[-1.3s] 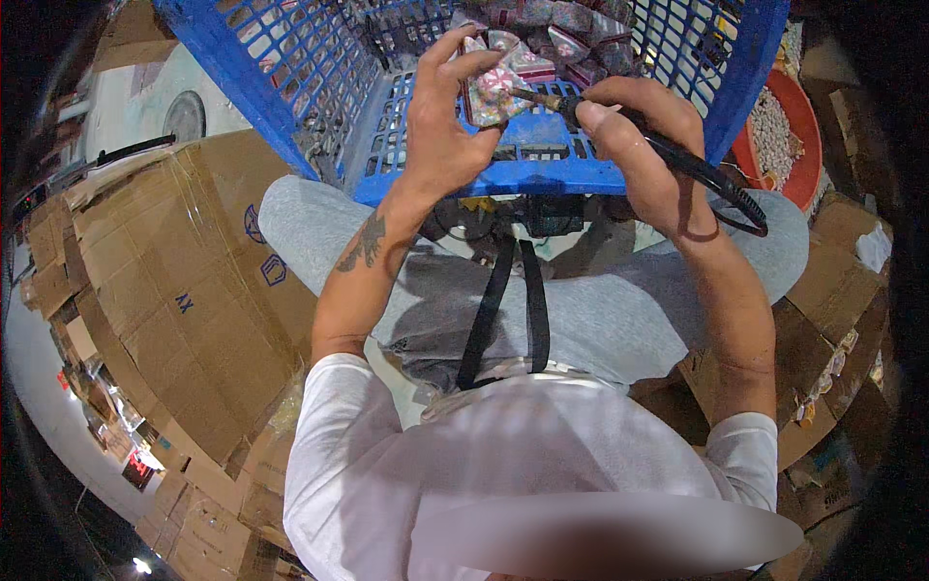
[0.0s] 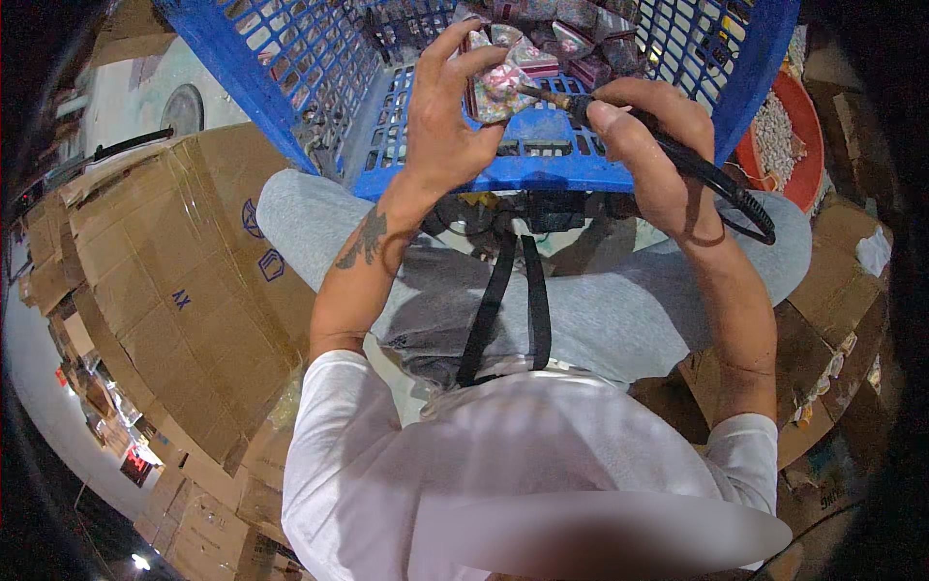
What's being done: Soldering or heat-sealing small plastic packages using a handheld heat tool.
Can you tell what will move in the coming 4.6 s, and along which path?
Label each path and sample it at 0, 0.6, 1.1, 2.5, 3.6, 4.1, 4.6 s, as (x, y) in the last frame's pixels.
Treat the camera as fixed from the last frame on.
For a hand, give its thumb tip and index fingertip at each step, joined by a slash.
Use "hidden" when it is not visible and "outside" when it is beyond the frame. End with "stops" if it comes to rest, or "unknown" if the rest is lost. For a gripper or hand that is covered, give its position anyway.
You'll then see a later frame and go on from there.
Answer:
black corded soldering iron: (624, 123) (622, 126) (620, 128) (724, 92) (685, 91) (629, 119) (618, 122)
small colorful plastic packet: (499, 87) (500, 90) (502, 89) (151, 262) hidden hidden hidden
small colorful plastic packet: hidden hidden hidden (460, 53) (447, 38) (481, 67) (485, 68)
left hand: (497, 102)/(499, 51) (497, 106)/(503, 59) (500, 106)/(512, 65) (208, 233)/(125, 247) (423, 44)/(440, 41) (462, 68)/(467, 37) (469, 70)/(469, 35)
right hand: (597, 119)/(596, 97) (598, 121)/(594, 102) (595, 119)/(590, 103) (731, 80)/(704, 56) (682, 71)/(662, 67) (608, 115)/(604, 90) (592, 119)/(591, 100)

